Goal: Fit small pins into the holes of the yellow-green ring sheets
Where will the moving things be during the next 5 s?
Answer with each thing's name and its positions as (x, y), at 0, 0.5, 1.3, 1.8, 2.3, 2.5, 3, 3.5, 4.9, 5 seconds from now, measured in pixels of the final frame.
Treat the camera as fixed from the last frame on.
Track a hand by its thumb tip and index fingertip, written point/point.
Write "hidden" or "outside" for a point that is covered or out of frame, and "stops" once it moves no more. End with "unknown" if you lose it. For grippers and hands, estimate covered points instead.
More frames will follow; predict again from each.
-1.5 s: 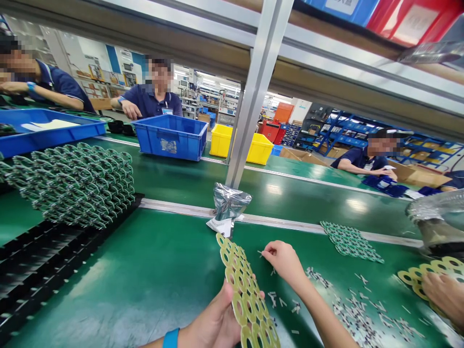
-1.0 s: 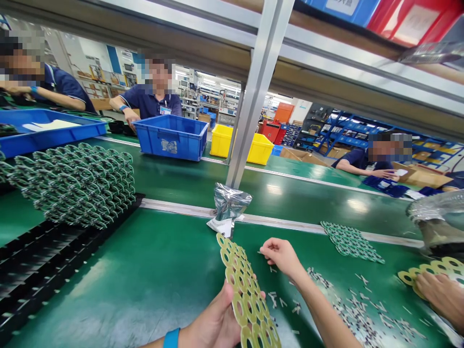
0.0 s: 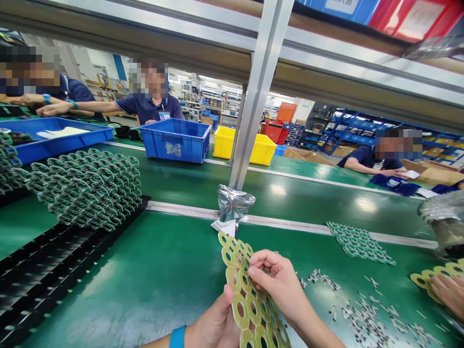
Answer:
yellow-green ring sheet: (249, 293) (250, 293) (248, 291) (249, 290) (250, 290) (249, 292) (250, 291) (249, 291) (242, 280) (242, 280)
small white pin: hidden hidden hidden hidden hidden hidden (275, 269) (273, 267) (248, 281) (248, 278)
left hand: (230, 287)/(268, 284) (231, 286)/(267, 277) (234, 286)/(264, 276) (235, 288)/(260, 263) (238, 292)/(262, 278) (235, 287)/(263, 286) (234, 283)/(261, 279) (234, 284)/(253, 272) (226, 270)/(256, 269) (226, 271)/(255, 269)
right hand: (247, 270)/(250, 266) (248, 270)/(250, 266) (246, 271)/(246, 271) (250, 271)/(249, 279) (248, 273)/(246, 286) (262, 258)/(259, 261) (279, 272)/(279, 271) (280, 262)/(276, 265) (251, 279)/(248, 287) (248, 277)/(247, 280)

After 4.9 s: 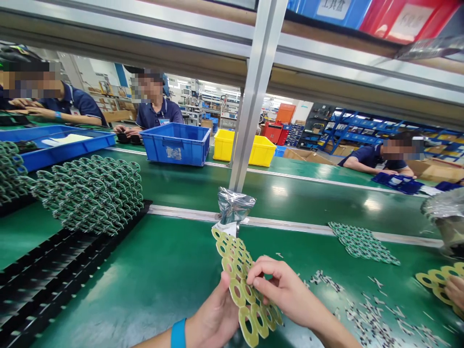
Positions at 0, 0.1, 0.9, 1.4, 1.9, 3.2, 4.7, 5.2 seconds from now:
right hand: (252, 281)/(249, 289) (249, 279)/(249, 282) (249, 279)/(251, 279) (249, 278)/(252, 278) (250, 283)/(249, 281) (276, 247)/(271, 249) unknown

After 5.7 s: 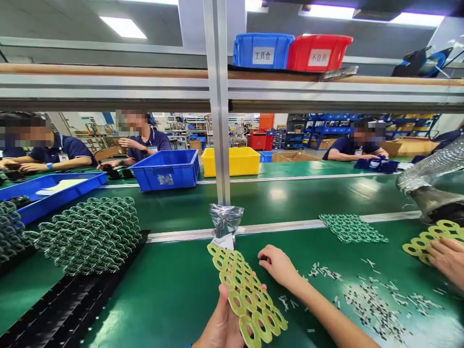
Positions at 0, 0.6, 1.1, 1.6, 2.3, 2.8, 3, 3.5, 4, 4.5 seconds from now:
yellow-green ring sheet: (245, 291) (235, 280) (230, 277) (229, 276) (229, 275) (229, 277) (228, 276) (234, 277) (236, 277) (252, 296)
small white pin: (260, 260) (251, 273) (247, 284) (246, 284) hidden hidden hidden hidden hidden hidden
small white pin: hidden hidden hidden hidden hidden hidden hidden (269, 271) (270, 270) (265, 248)
left hand: (220, 283)/(255, 277) (211, 273)/(241, 264) (207, 271)/(236, 262) (207, 271)/(236, 261) (209, 270)/(236, 260) (210, 272)/(239, 264) (209, 270)/(239, 264) (211, 269)/(239, 263) (214, 269)/(240, 263) (228, 288)/(262, 285)
right hand: (264, 263)/(259, 263) (249, 277)/(254, 278) (247, 290)/(247, 284) (243, 289)/(246, 282) (247, 292)/(243, 287) (248, 291)/(251, 305) (248, 289)/(251, 303) (271, 249)/(266, 252) (276, 268)/(272, 270) (266, 249)/(263, 250)

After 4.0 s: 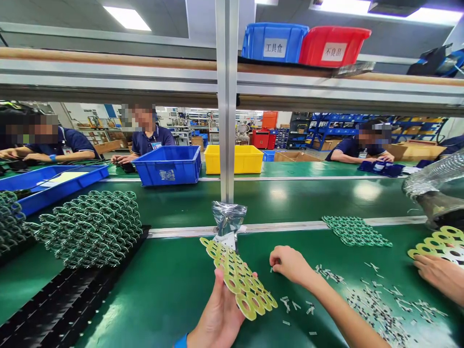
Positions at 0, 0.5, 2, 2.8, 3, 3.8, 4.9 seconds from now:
yellow-green ring sheet: (239, 276) (255, 297) (269, 303) (268, 306) (266, 305) (267, 305) hidden
small white pin: (272, 270) (268, 248) (258, 260) hidden hidden hidden hidden
left hand: (217, 268)/(243, 262) (230, 287)/(264, 286) (265, 324)/(277, 287) (270, 327)/(267, 279) (273, 333)/(265, 278) (274, 329)/(256, 281) unknown
right hand: (278, 268)/(274, 270) (269, 248)/(266, 250) (259, 261)/(256, 257) (259, 264)/(259, 264) (259, 266)/(259, 268) (262, 265)/(260, 273) (286, 258)/(281, 259)

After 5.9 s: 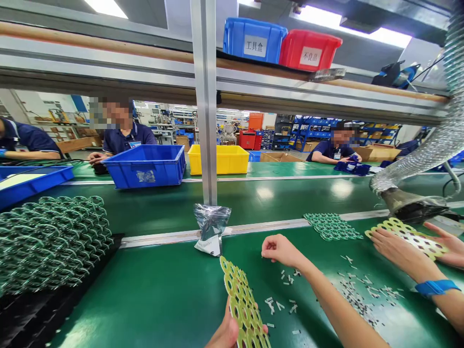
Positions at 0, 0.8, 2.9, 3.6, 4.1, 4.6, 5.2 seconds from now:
small white pin: (262, 257) (232, 278) (233, 277) hidden hidden hidden hidden
right hand: (263, 254)/(265, 255) (230, 279)/(233, 275) (233, 278)/(233, 274) (232, 278)/(232, 273) (230, 284)/(230, 279) (236, 281)/(233, 292) (236, 287)/(234, 297)

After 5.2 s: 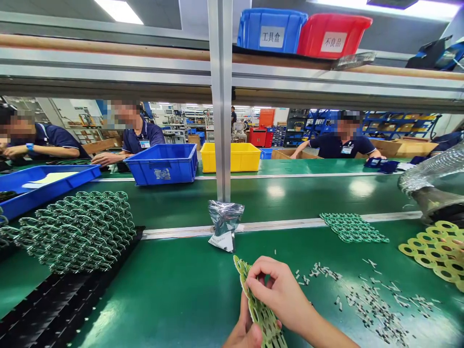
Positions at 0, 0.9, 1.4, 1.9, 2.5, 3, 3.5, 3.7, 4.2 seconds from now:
yellow-green ring sheet: (261, 309) (260, 310) (265, 311) (263, 314) (265, 318) (261, 314) (257, 313) (257, 314) hidden
small white pin: hidden hidden hidden (292, 263) (288, 264) (266, 276) (243, 285) stops
left hand: (252, 331)/(264, 277) (242, 310)/(259, 291) (245, 312)/(270, 303) (242, 312)/(270, 308) (246, 313)/(270, 307) (237, 308)/(275, 310) (236, 309)/(269, 305) (237, 309)/(271, 303) unknown
right hand: (251, 282)/(249, 292) (297, 259)/(294, 262) (296, 263)/(297, 268) (298, 259)/(293, 264) (295, 265)/(287, 266) (266, 272)/(270, 275) (242, 288)/(242, 285) stops

